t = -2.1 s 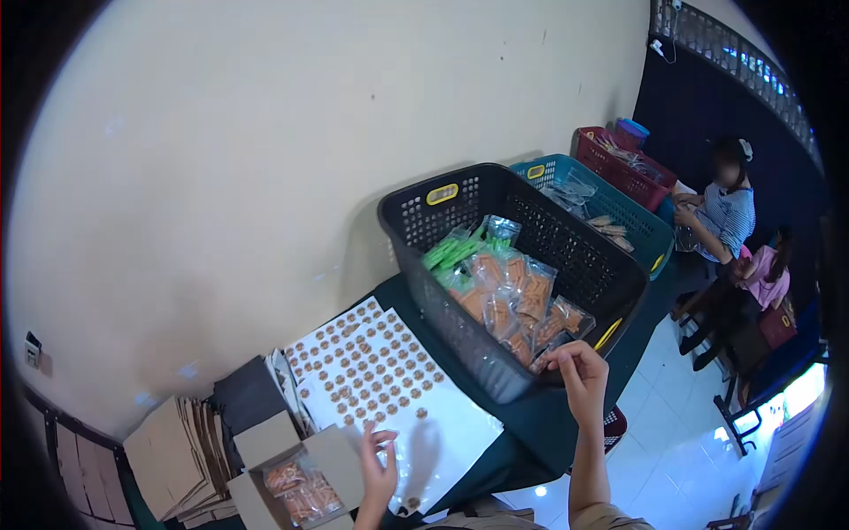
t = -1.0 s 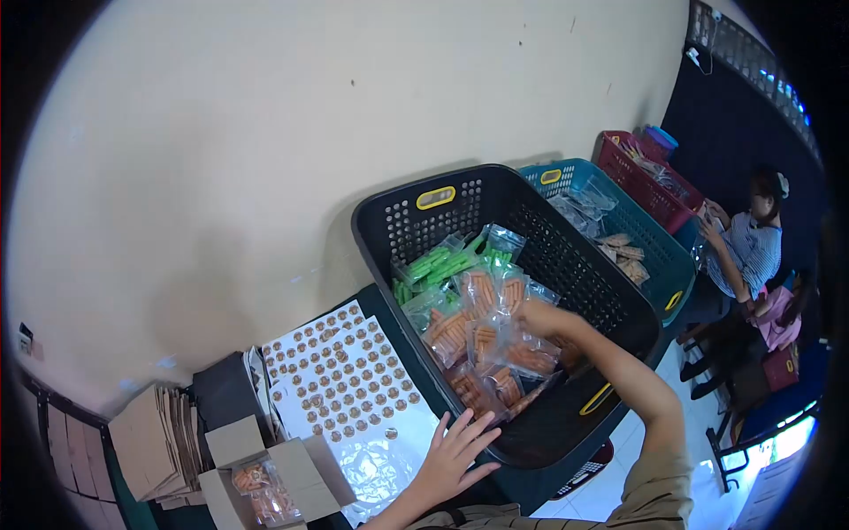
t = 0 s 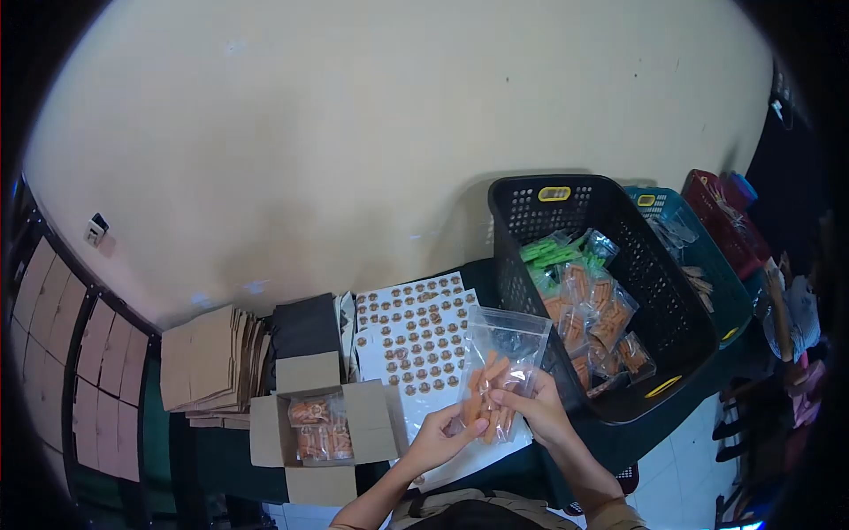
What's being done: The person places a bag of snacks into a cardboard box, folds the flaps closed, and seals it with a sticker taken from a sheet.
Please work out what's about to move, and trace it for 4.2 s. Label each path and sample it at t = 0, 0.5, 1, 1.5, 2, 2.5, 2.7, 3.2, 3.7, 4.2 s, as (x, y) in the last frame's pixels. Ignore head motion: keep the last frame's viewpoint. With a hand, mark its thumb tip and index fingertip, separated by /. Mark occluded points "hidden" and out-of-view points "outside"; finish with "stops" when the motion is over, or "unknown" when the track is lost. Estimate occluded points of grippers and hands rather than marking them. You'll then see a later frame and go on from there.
clear bag of orange snack sticks: (499, 376) (341, 406) (292, 398) (276, 406) (288, 414) (303, 409) (309, 405) (296, 410) (301, 407) (307, 401)
round sticker: (410, 390) (410, 390) (410, 390) (406, 389) (402, 389) (379, 382) (341, 403) (274, 426) (278, 423) (290, 410)
left hand: (484, 426)/(487, 406) (348, 421)/(348, 410) (288, 418)/(290, 405) (271, 420)/(276, 410) (284, 428)/(288, 417) (298, 425)/(300, 410) (304, 424)/(307, 407) (289, 430)/(290, 408) (293, 430)/(291, 404) (299, 414)/(302, 391)
right hand: (496, 395)/(494, 376) (417, 379)/(418, 378) (413, 397)/(416, 390) (402, 392)/(406, 384) (396, 401)/(397, 387) (386, 384)/(387, 376) (358, 395)/(360, 389) (295, 426)/(294, 417) (297, 424)/(299, 421) (304, 412)/(310, 408)

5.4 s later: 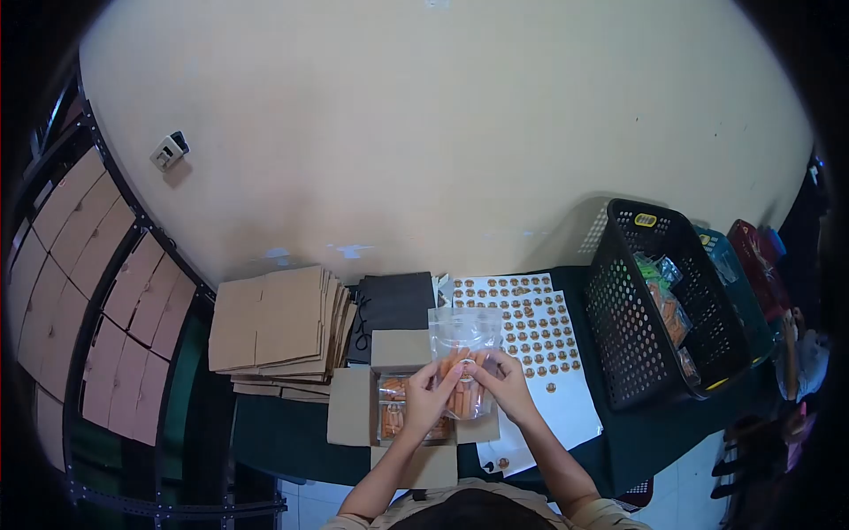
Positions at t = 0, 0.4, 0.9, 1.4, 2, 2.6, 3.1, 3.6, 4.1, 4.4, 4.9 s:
round sticker: (466, 368) (467, 370) (463, 371) (465, 372) (467, 368) (467, 369) (466, 373) (471, 374) (471, 380) (464, 387) (458, 389)
left hand: (460, 368)/(460, 364) (456, 371)/(454, 368) (457, 371)/(456, 367) (457, 372)/(456, 369) (460, 367)/(457, 368) (456, 372)/(453, 372) (464, 382)/(459, 370) (468, 382)/(464, 369) (449, 363)/(450, 352) (427, 350)/(430, 346) (444, 361)/(446, 357)
right hand: (470, 370)/(468, 364) (471, 369)/(471, 365) (467, 373)/(467, 361) (473, 371)/(472, 366) (471, 372)/(469, 363) (468, 373)/(465, 361) (471, 377)/(466, 364) (473, 369)/(473, 369) (467, 387)/(470, 367) (469, 385)/(465, 375) (478, 366)/(486, 346)

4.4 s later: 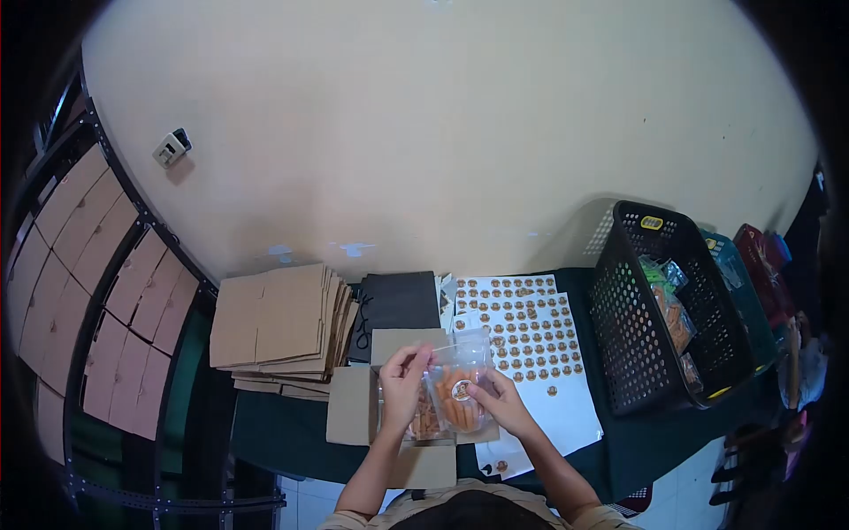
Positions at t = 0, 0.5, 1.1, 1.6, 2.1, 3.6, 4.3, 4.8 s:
clear bag of orange snack sticks: (459, 382) (455, 382) (446, 388) (445, 390) (459, 391) (477, 396) (405, 399) (409, 404)
round sticker: (462, 391) (455, 393) (448, 396) (447, 395) hidden hidden (413, 403) (412, 408)
left hand: (425, 353)/(428, 349) (442, 365)/(444, 361) (438, 369)/(438, 364) (426, 366)/(422, 357) (456, 377)/(452, 367) (476, 448)/(461, 405) (386, 403)/(375, 388) (402, 406)/(394, 386)
right hand: (467, 389)/(464, 378) (477, 371)/(485, 351) (467, 376)/(472, 368) (474, 380)/(479, 379) (473, 385)/(462, 366) (517, 371)/(513, 372) (431, 413)/(434, 388) (424, 416)/(430, 397)

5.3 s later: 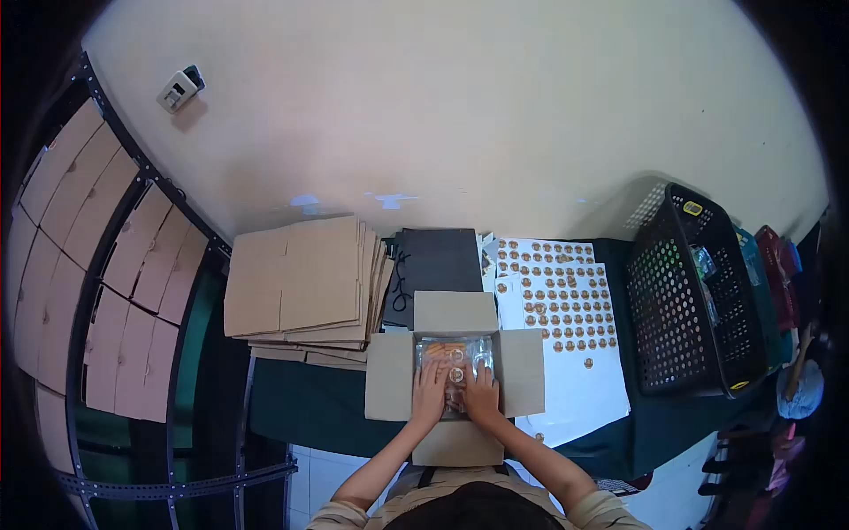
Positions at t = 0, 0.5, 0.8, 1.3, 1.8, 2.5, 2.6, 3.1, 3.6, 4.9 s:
clear bag of orange snack sticks: (455, 375) (455, 377) (456, 377) (444, 374) (428, 373) stops
clear bag of orange snack sticks: hidden hidden hidden hidden (745, 313) (690, 326) (715, 304) (690, 359) (538, 365) (502, 372)
round sticker: (558, 346) (558, 346) (558, 346) (558, 346) (558, 346) (558, 346) (558, 346) (558, 346) (558, 346) (515, 393)
left hand: (443, 386)/(446, 367) (444, 391)/(446, 370) (445, 390)/(450, 368) (493, 382)/(488, 357) (707, 393)/(720, 364) (706, 390)/(719, 369) (706, 387)/(719, 369) (693, 386)/(683, 357) (557, 376)/(537, 366) (492, 389)/(493, 372)
right hand: (461, 394)/(469, 365) (459, 393)/(468, 368) (461, 394)/(471, 368) (579, 373)/(583, 354) (760, 347)/(757, 348) (692, 320)/(694, 310) (721, 304)/(725, 298) (711, 375)/(714, 365) (569, 364)/(571, 358) (529, 390)/(532, 379)

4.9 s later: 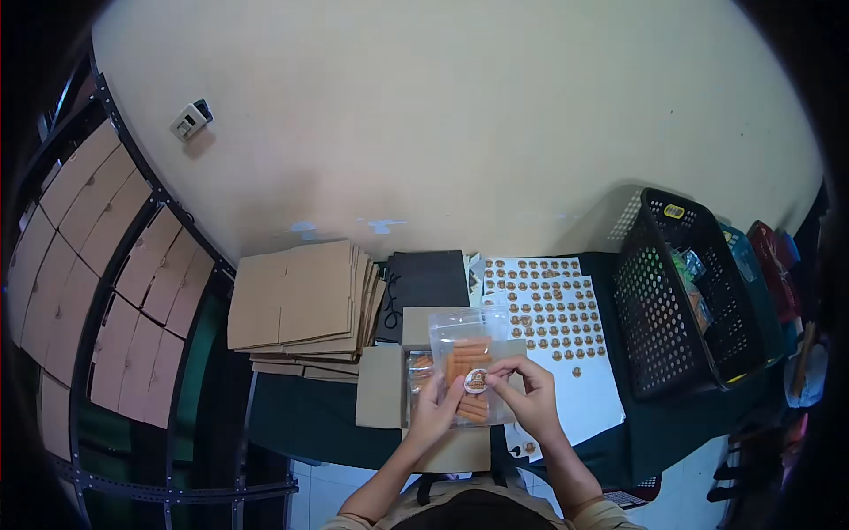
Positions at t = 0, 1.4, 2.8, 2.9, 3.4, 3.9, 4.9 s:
clear bag of orange snack sticks: (471, 367) (483, 359) (490, 356) (489, 357) (482, 353) (477, 370) (454, 378)
round sticker: (476, 380) (482, 366) (486, 366) (486, 365) (482, 363) (471, 380) (445, 385)
left hand: (461, 381)/(463, 367) (480, 376)/(481, 356) (480, 367)/(482, 363) (478, 366)/(480, 362) (471, 356)/(470, 355) (447, 347)/(451, 345) (434, 348)/(433, 348)
right hand: (491, 379)/(494, 368) (490, 358)/(491, 354) (491, 361)/(492, 351) (493, 357)/(490, 348) (482, 368)/(484, 350) (485, 379)/(487, 356) (491, 373)/(496, 373)

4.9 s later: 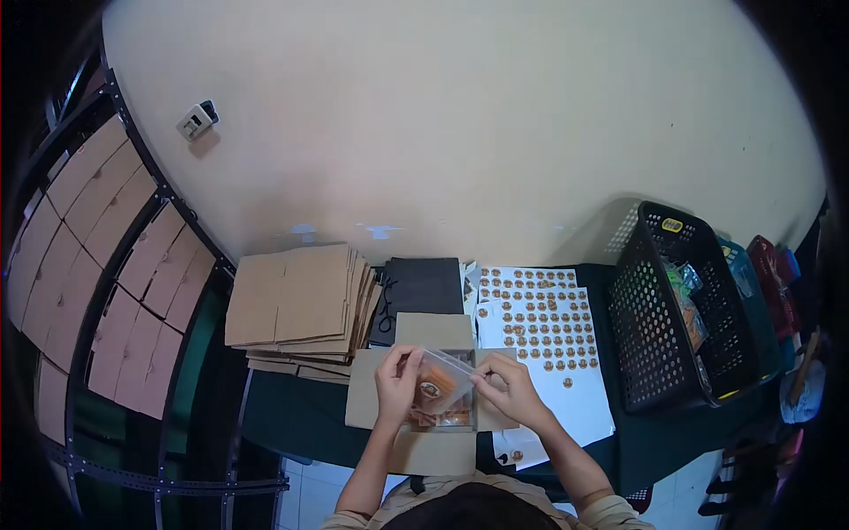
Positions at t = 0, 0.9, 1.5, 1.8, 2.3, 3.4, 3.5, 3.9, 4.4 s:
clear bag of orange snack sticks: (438, 383) (458, 394) (418, 381) (420, 413) stops
round sticker: (430, 390) hidden hidden hidden (432, 415) (434, 415) (434, 415) hidden hidden
left hand: (421, 353)/(420, 353) (448, 366)/(450, 367) (394, 342)/(403, 349) (453, 371)/(462, 375) (405, 398)/(404, 388) (349, 409)/(343, 406) (355, 413)/(352, 407) (361, 423)/(353, 412) (381, 422)/(366, 407)
right hand: (474, 380)/(480, 380) (461, 378)/(473, 371) (467, 390)/(464, 387) (446, 414)/(435, 405) (440, 406)/(441, 400) (513, 402)/(518, 397) (515, 399)/(520, 392) (451, 422)/(448, 405) (458, 419)/(455, 402)

